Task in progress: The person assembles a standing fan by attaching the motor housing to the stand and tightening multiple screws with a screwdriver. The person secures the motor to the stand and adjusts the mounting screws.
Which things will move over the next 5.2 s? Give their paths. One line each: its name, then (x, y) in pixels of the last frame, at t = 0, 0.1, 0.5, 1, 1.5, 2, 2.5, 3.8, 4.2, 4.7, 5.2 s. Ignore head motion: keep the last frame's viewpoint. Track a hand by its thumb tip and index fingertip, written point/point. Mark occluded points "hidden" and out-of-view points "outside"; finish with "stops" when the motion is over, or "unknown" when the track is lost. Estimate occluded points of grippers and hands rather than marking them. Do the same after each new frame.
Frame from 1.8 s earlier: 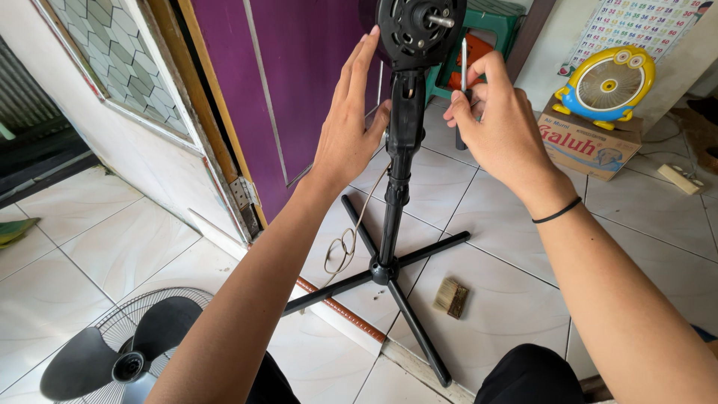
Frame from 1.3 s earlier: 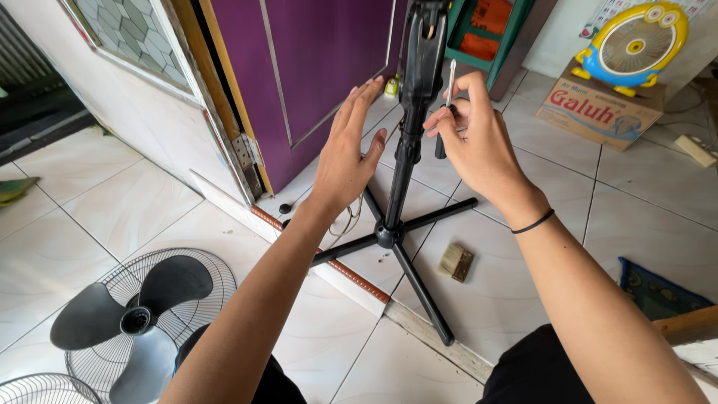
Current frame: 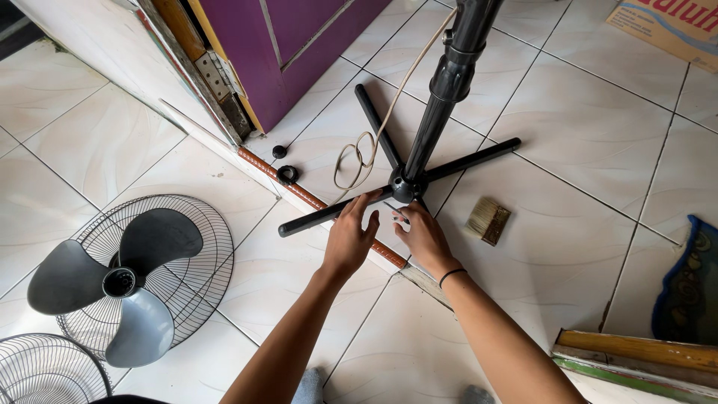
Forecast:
black-handled screwdriver: (399, 213) (397, 212) (397, 218) (408, 219) (441, 176) (586, 32) outside hidden outside outside outside
left hand: (377, 215)/(377, 193) (374, 215)/(374, 195) (371, 212)/(371, 193) (379, 209)/(381, 188) (407, 186)/(414, 159) (507, 60)/(522, 24) outside outside outside unknown
right hand: (394, 224)/(396, 213) (394, 224)/(395, 213) (393, 220)/(396, 216) (400, 221)/(405, 218) (423, 186)/(427, 177) (521, 30)/(519, 33) outside unknown

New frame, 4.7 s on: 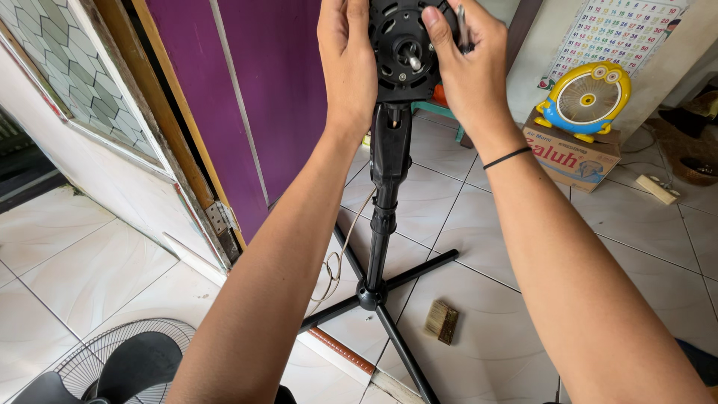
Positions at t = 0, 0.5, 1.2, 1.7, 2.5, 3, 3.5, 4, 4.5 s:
black-handled screwdriver: (464, 34) (470, 50) (468, 57) (471, 55) (491, 80) (486, 75) (473, 117) (475, 121) (478, 122)
black fan motor housing on stand: (404, 49) (410, 55) (409, 58) (409, 57) (407, 64) (406, 63) (405, 63) (405, 60) (407, 55)
left hand: outside/(376, 2) (365, 2)/(382, 19) (365, 10)/(386, 12) (376, 22)/(382, 44) (374, 66)/(373, 76) (381, 53)/(381, 54) (387, 55)/(386, 60) (386, 59)/(386, 61) (387, 62)/(387, 61)
right hand: (426, 14)/(426, 14) (433, 25)/outside (431, 34)/outside (440, 36)/outside (477, 81)/(491, 68) (468, 74)/(460, 45) (477, 82)/(451, 84) (484, 83)/(480, 97) (490, 72)/(462, 61)

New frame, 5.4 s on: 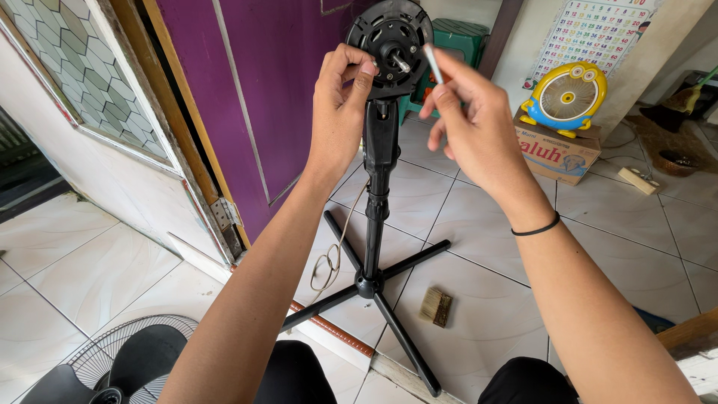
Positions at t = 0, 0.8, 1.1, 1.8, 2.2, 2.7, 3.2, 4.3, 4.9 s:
black-handled screwdriver: (442, 90) (427, 109) (427, 107) (420, 117) (408, 121) (408, 115) (401, 98) (431, 55) (418, 45)
small silver screw: (374, 64) (387, 77) (385, 80) (377, 83) (380, 84) (381, 77) (374, 68) (403, 36) (399, 31)
left hand: (372, 62)/(373, 72) (380, 71)/(396, 68) (376, 69)/(394, 77) (375, 70)/(381, 94) (379, 76)/(392, 93) (375, 97)/(347, 57) (396, 120)/(346, 13) (398, 110)/outside (393, 101)/outside
right hand: (434, 89)/(427, 46) (413, 111)/(399, 81) (412, 110)/(398, 82) (408, 128)/(383, 81) (399, 129)/(384, 80) (400, 124)/(385, 77) (395, 107)/(376, 62) (434, 69)/(409, 31) (428, 55)/(406, 22)

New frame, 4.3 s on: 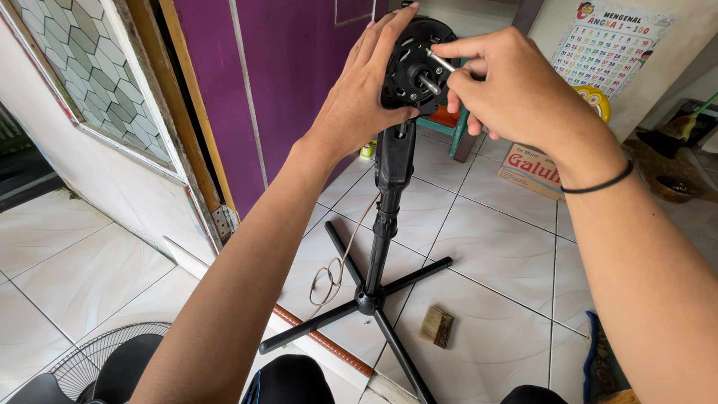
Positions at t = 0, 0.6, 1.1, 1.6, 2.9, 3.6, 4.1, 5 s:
black-handled screwdriver: (454, 71) (440, 59) (437, 47) (441, 45) (442, 56) (446, 45) (456, 49) (445, 40)
small silver screw: (427, 50) (422, 44) (418, 44) (418, 41) stops
left hand: (413, 123)/(411, 11) (409, 114)/(400, 11) (405, 116)/(397, 15) (405, 115)/(395, 14) (403, 117)/(393, 13) (400, 120)/(401, 7) (397, 122)/(399, 11) (397, 115)/(395, 8)
right hand: (457, 85)/(432, 45) (451, 70)/(429, 36) (442, 61)/(429, 39) (442, 65)/(431, 41) (437, 66)/(447, 42) (437, 53)/(457, 17) (460, 61)/(478, 41) (439, 48)/(459, 32)

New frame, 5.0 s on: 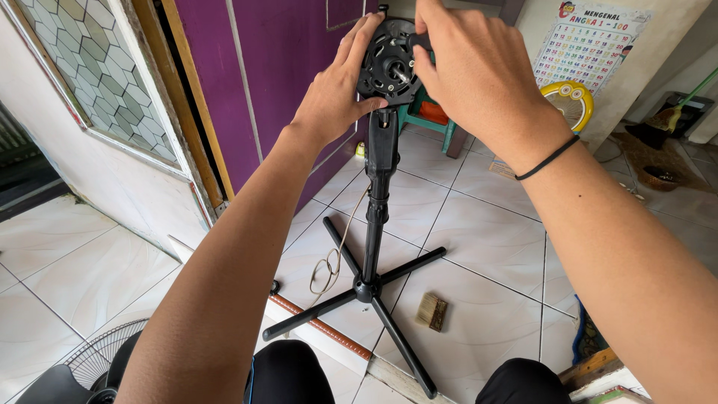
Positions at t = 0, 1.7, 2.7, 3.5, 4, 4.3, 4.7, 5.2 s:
left hand: (384, 111)/(379, 15) (383, 107)/(369, 19) (380, 69)/(362, 21) (380, 44)/(373, 33) stops

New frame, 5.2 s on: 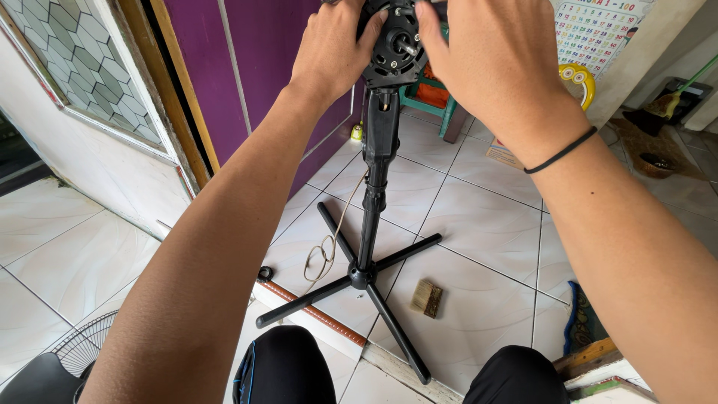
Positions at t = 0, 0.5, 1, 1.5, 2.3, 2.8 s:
left hand: (381, 18)/(368, 4) (381, 16)/(368, 6) (380, 18)/(369, 3) (381, 21)/(366, 8) (380, 36)/(371, 2) (379, 38)/(371, 4)

